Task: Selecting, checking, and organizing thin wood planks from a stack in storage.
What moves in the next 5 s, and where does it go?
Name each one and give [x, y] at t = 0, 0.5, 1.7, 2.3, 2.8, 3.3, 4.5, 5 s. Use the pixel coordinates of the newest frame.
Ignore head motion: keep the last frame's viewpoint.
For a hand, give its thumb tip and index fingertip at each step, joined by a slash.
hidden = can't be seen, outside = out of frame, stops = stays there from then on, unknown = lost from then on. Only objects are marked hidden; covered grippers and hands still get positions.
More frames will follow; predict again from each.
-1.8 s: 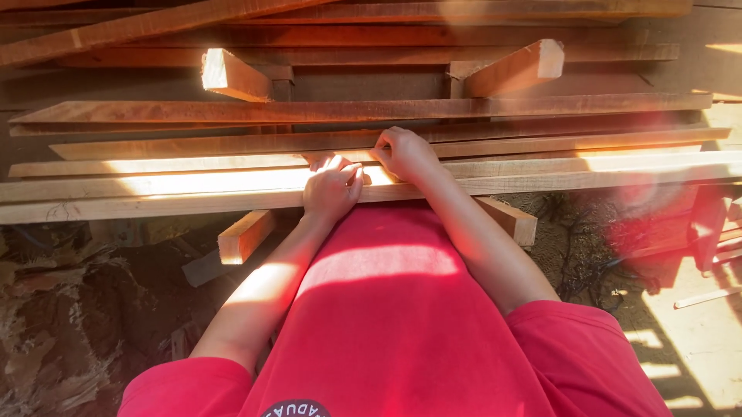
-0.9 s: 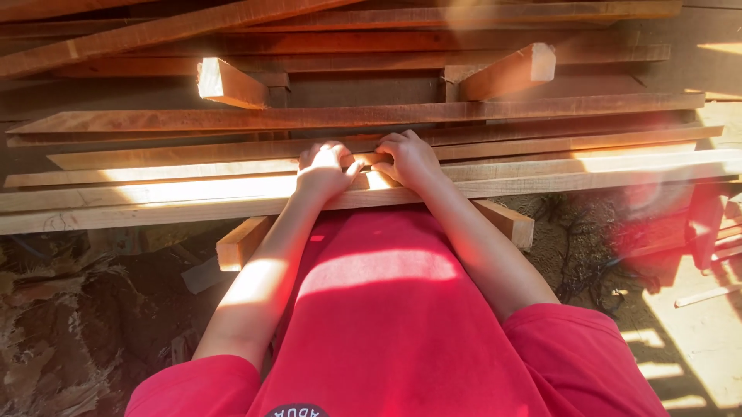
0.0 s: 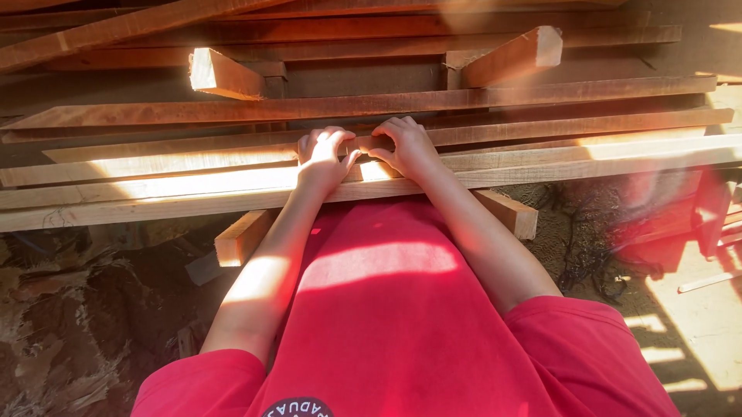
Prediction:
long tan wood plank: [369, 144] [368, 143] [365, 168] stops
brown plank with pointed end: [369, 105] [369, 105] [369, 105] [364, 107] [361, 136] [364, 150] [360, 148] [364, 153]
dark brown thin plank: [366, 119] [366, 119] [366, 119] [366, 119] [366, 119] [366, 119] [366, 119] [351, 111]
left hand: [360, 153]/[353, 137] [357, 155]/[347, 139] [353, 177]/[351, 162] [363, 204]/[352, 160] [367, 198]/[355, 160] [368, 200]/[355, 159] [356, 149]/[346, 132] [349, 153]/[350, 147]
right hand: [370, 155]/[375, 134] [370, 153]/[379, 134] [376, 175]/[379, 158] [376, 129]/[387, 87] [379, 151]/[380, 127] [375, 153]/[377, 135] [375, 149]/[386, 139] [372, 124]/[380, 117]

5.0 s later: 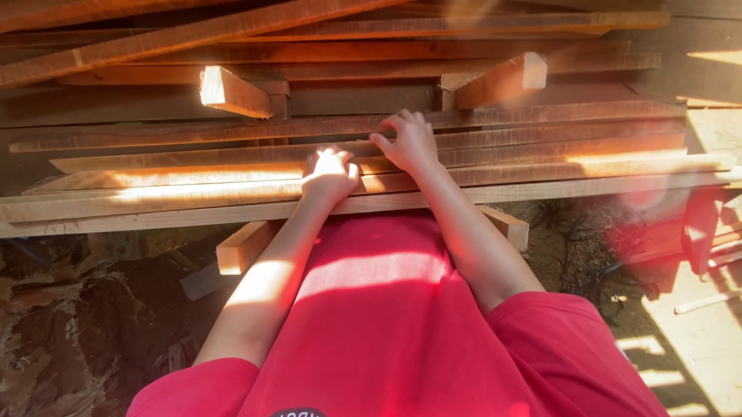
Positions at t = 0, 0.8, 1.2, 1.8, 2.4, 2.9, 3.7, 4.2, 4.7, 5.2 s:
dark brown thin plank: [359, 124] [358, 135] [367, 132] [358, 141] [370, 142] [364, 142] stops
left hand: [351, 165]/[353, 159] [351, 162]/[350, 160] [359, 161]/[354, 163] [355, 141]/[340, 135] [361, 153]/[347, 135] [364, 150]/[346, 138] [367, 158]/[347, 136] [361, 152]/[348, 129] [343, 218]/[339, 168] [340, 213]/[342, 194]
right hand: [375, 137]/[383, 131] [363, 143]/[383, 126] [370, 145]/[389, 127] [371, 149]/[388, 133] [373, 150]/[389, 131] [372, 150]/[390, 133] [368, 145]/[388, 133] [366, 142]/[375, 129] [382, 204]/[389, 164] [397, 208]/[382, 190]

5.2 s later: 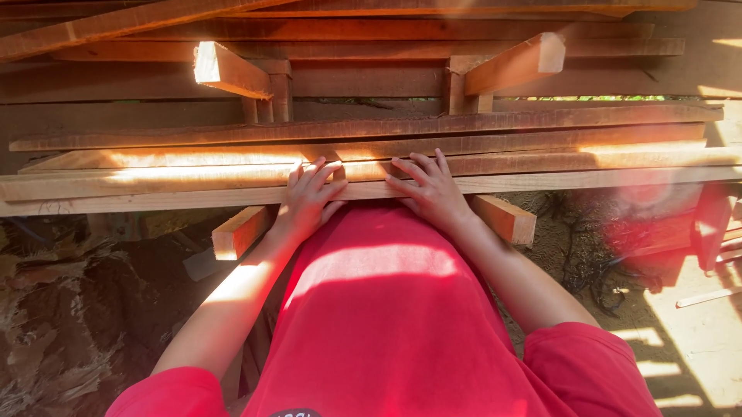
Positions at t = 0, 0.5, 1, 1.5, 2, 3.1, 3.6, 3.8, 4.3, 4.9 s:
long pale wood plank: [371, 190] [374, 182] [369, 142] [368, 140] [371, 153] stops
left hand: [343, 202]/[346, 182] [344, 188]/[342, 178] [343, 153]/[347, 130] [352, 143]/[344, 145] [363, 178]/[347, 144] [355, 187]/[347, 167] [359, 188]/[349, 169] [359, 189]/[349, 168] [358, 190]/[348, 172] [364, 186]/[356, 164]
right hand: [402, 197]/[387, 179] [403, 187]/[402, 177] [395, 159]/[384, 139] [394, 153]/[382, 134] [385, 161]/[387, 144] [372, 113]/[388, 97] [374, 123]/[386, 120] [371, 137]/[374, 113] [371, 137]/[389, 122] [373, 139]/[382, 118]

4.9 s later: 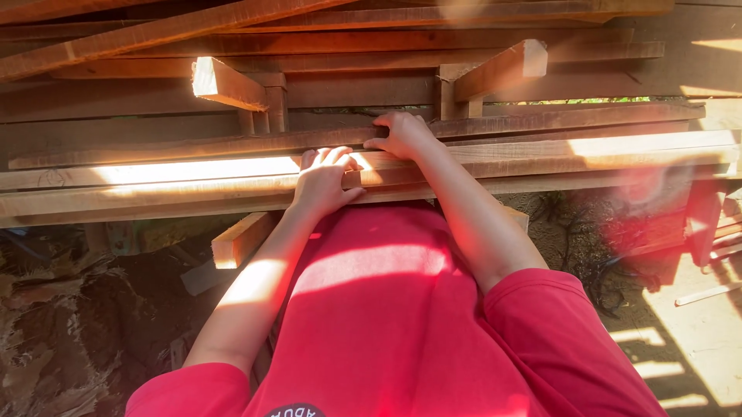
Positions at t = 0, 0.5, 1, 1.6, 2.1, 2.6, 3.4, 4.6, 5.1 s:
long tan wood plank: [369, 178] [367, 166] [366, 130] [373, 133] [367, 132] [367, 133] [368, 131] stops
left hand: [361, 191]/[353, 170] [359, 182]/[353, 161] [358, 145]/[352, 127] [358, 148]/[352, 130] [357, 146]/[346, 131] [360, 141]/[350, 123] [368, 116]/[348, 136] [345, 146]/[343, 126] [353, 144]/[345, 127]
right hand: [369, 145]/[377, 124] [358, 112]/[381, 129] [346, 110]/[391, 120] [363, 145]/[385, 129] [371, 146]/[386, 124] [365, 144]/[382, 121] [369, 150]/[381, 127] [388, 140]/[384, 113] [385, 143]/[389, 119]

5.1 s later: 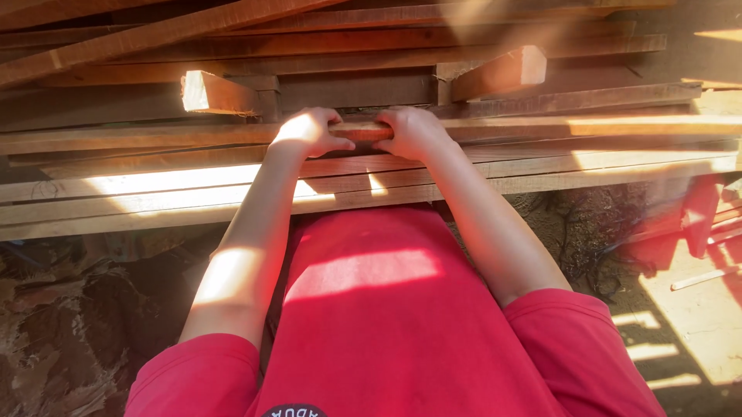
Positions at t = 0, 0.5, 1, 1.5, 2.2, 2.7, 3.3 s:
left hand: [347, 149]/[339, 132] [351, 148]/[341, 140] [342, 144]/[339, 138] [338, 145]/[334, 140] [341, 156]/[339, 138] [347, 147]/[343, 133] [346, 133]/[332, 112]
right hand: [380, 148]/[383, 123] [370, 150]/[377, 131] [371, 140]/[377, 133] [370, 142]/[378, 138] [374, 151]/[379, 135] [371, 150]/[374, 131] [366, 142]/[375, 128]

